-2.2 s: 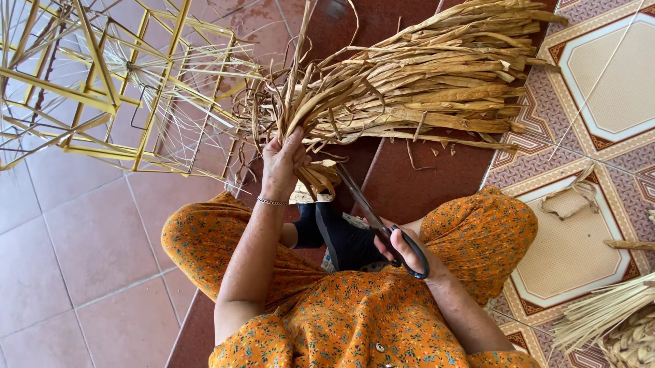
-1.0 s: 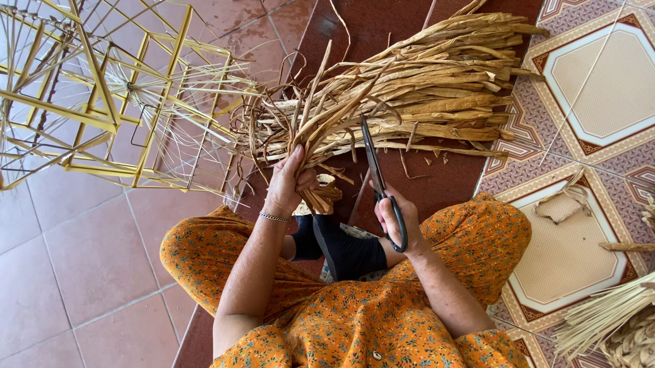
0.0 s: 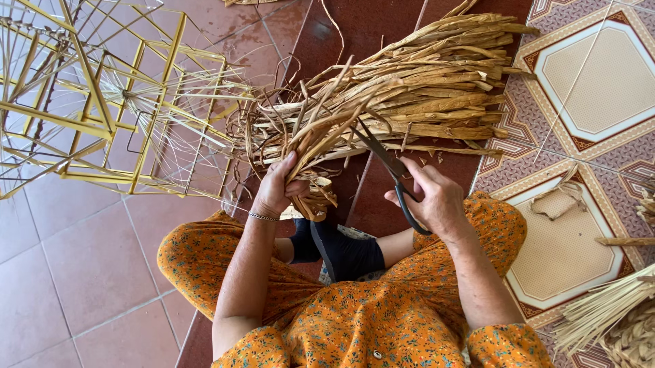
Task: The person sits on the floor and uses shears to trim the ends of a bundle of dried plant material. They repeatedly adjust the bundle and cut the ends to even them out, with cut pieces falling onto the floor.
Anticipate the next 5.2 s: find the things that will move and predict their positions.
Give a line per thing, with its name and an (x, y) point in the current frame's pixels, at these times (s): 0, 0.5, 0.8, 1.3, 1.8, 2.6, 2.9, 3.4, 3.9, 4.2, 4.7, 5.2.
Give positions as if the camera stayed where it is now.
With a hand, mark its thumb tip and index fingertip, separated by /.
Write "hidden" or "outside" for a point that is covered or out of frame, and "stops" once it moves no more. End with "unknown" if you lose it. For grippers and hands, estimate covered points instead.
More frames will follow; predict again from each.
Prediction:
black-handled metal shears: (395, 174) (404, 182) (415, 183) (413, 171) (405, 178) (414, 195) (408, 181) (415, 184) (379, 156) (381, 168) (357, 122) (383, 160)
long bundle of dried stalks: (304, 153) (303, 150) (304, 149) (304, 150) (302, 145) (296, 139) (298, 139) (290, 116) (292, 109) (291, 108) (293, 108) (272, 86)
left hand: (290, 152)/(299, 171) (289, 153)/(297, 172) (288, 154)/(297, 174) (289, 152)/(297, 172) (287, 148)/(297, 172) (280, 138)/(295, 158) (282, 138)/(297, 157) (270, 112)/(287, 137) (273, 102)/(284, 129) (271, 102)/(284, 129) (274, 104)/(283, 139) (252, 76)/(275, 97)
right hand: (386, 193)/(402, 159) (398, 203)/(405, 175) (418, 204)/(413, 177) (418, 181)/(404, 168) (397, 203)/(413, 173) (428, 208)/(405, 193) (436, 186)/(388, 183) (413, 190)/(406, 181) (370, 179)/(391, 156) (372, 181)/(388, 170) (352, 146)/(378, 118) (374, 170)/(389, 165)

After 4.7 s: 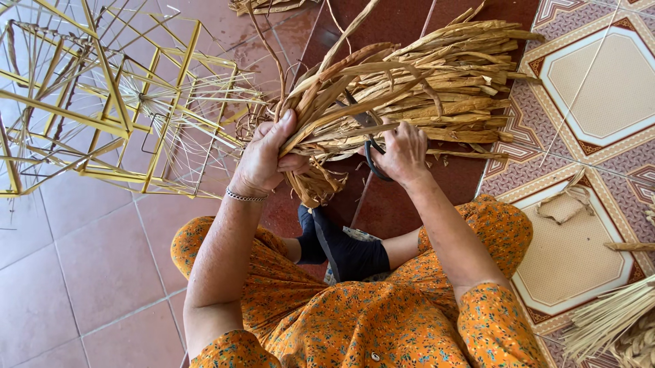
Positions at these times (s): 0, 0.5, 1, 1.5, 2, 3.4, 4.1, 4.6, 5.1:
black-handled metal shears: (366, 128) (392, 166) (409, 156) (422, 175) stops
long bundle of dried stalks: (303, 114) (283, 93) (312, 69) (354, 103) (473, 51) (563, 259) stops
small bunch of dried strips: (566, 198) (566, 198) (566, 198) (566, 198) (568, 218) (543, 187) (344, 176) (328, 185) (394, 191)
left hand: (285, 113)/(294, 147) (265, 86)/(287, 106) (334, 83)/(335, 74) (364, 31)/(367, 42) outside (488, 191)/(488, 204) (285, 98)/(300, 99) (218, 108)/(228, 107) (393, 201)/(391, 202)
right hand: (360, 152)/(387, 123) (382, 175)/(398, 170) (402, 180)/(423, 157) (545, 236)/(557, 234) (531, 227)/(554, 216) (506, 234)/(513, 227) (393, 225)/(385, 223) (407, 228)/(402, 238) (407, 200)/(409, 200)

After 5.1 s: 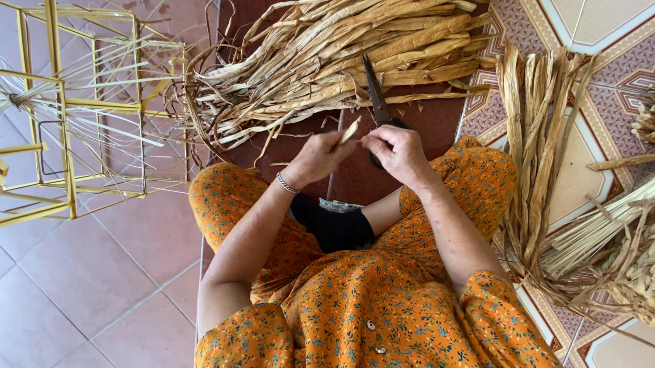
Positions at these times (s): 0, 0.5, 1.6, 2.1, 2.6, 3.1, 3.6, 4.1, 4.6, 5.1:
black-handled metal shears: (381, 110) (380, 111) (369, 157) (442, 134) (518, 139) (425, 134) (401, 146) (449, 144) (487, 145) (440, 136)
small bunch of dried strips: (348, 135) (309, 115) (320, 119) (331, 132) (451, 90) (379, 73) (365, 98) (360, 92) (443, 69) (397, 72)
left hand: (352, 146)/(351, 147) (319, 114)/(328, 119) (328, 125)/(329, 140) (329, 136)/(330, 128) (445, 106)/(451, 96) (384, 88)/(387, 91) (374, 107)/(377, 110) (367, 98)/(370, 101) (436, 82)/(443, 76) (402, 84)/(400, 82)
right hand: (365, 141)/(368, 140) (383, 143)/(396, 120) (369, 165)/(361, 153) (448, 144)/(427, 135) (522, 156)/(502, 126) (436, 151)/(421, 120) (400, 160)/(393, 138) (456, 156)/(430, 140) (488, 171)/(469, 135) (447, 152)/(432, 126)

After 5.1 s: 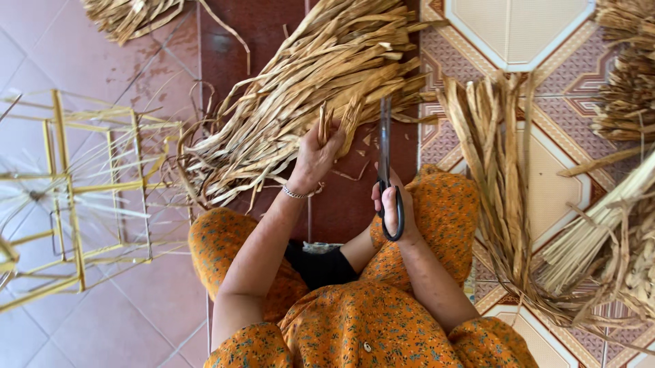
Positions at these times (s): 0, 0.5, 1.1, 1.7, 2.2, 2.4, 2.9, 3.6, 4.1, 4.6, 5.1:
black-handled metal shears: (386, 174) (362, 180) (361, 186) (401, 170) (388, 166) (403, 162) (406, 167) (373, 172) (384, 165) (394, 136) (394, 137)
small bunch of dried strips: (334, 125) (312, 144) (320, 149) (224, 151) (120, 212) (263, 151) (361, 101) (317, 149) (321, 153) (326, 163) (336, 169)
left hand: (343, 133)/(342, 131) (325, 151)/(325, 148) (332, 153)/(334, 151) (235, 152)/(250, 164) (151, 217)/(117, 209) (289, 140)/(292, 130) (354, 108)/(354, 101) (327, 152)/(328, 155) (330, 159)/(332, 162) (325, 171)/(329, 171) (337, 185)/(342, 161)
right hand: (391, 190)/(379, 164) (366, 195)/(357, 174) (359, 202)/(357, 183) (417, 177)/(384, 168) (399, 170)/(377, 166) (415, 172)/(387, 160) (416, 180)/(391, 163) (372, 186)/(368, 165) (374, 178)/(369, 165) (360, 164)/(377, 134) (358, 162)/(378, 133)

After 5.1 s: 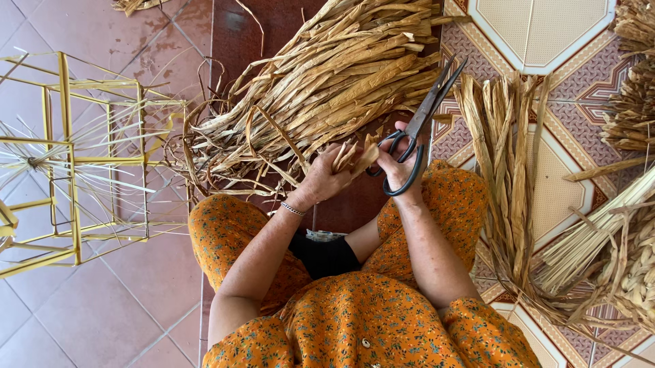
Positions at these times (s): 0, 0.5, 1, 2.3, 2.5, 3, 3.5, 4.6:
black-handled metal shears: (414, 129) (418, 133) (376, 153) (393, 162) (457, 153) (437, 152) (373, 165) (366, 170)
small bunch of dried strips: (352, 156) (351, 148) (316, 128) (326, 134) (344, 125) (365, 101) (304, 135) (315, 133)
left hand: (351, 173)/(358, 149) (361, 154)/(359, 142) (325, 130)/(328, 123) (341, 137)/(340, 130) (360, 131)/(351, 117) (372, 109)/(366, 105) (325, 132)/(326, 127) (334, 134)/(335, 131)
right hand: (375, 151)/(397, 124) (374, 153)/(402, 125) (369, 164)/(369, 147) (394, 174)/(382, 166) (457, 164)/(434, 146) (440, 162)/(419, 146) (388, 167)/(363, 169) (370, 183)/(364, 164)

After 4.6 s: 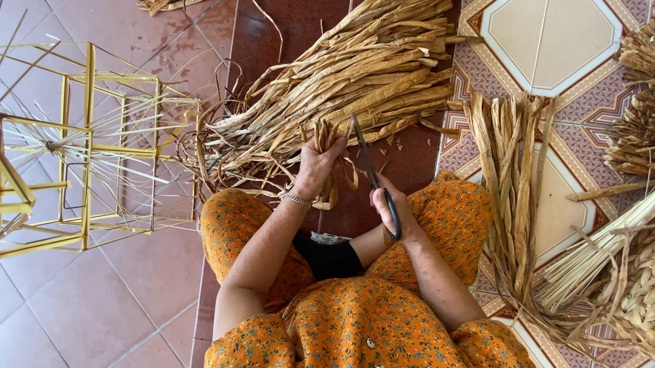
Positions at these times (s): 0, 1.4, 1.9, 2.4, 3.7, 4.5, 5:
black-handled metal shears: (372, 178) (453, 169) (401, 172) (385, 176) (445, 164) (418, 165) (385, 174)
small bunch of dried strips: (324, 139) (401, 119) (356, 113) (343, 120) (360, 110) (382, 85) (346, 122)
left hand: (343, 141)/(344, 138) (395, 128)/(397, 118) (370, 119)/(371, 114) (363, 130)/(361, 128) (375, 118)/(370, 113) (394, 100)/(391, 99) (366, 131)/(367, 123)
right hand: (376, 190)/(371, 172) (459, 183)/(436, 161) (401, 181)/(400, 162) (384, 186)/(382, 171) (460, 175)/(424, 158) (415, 175)/(407, 160) (383, 188)/(382, 169)

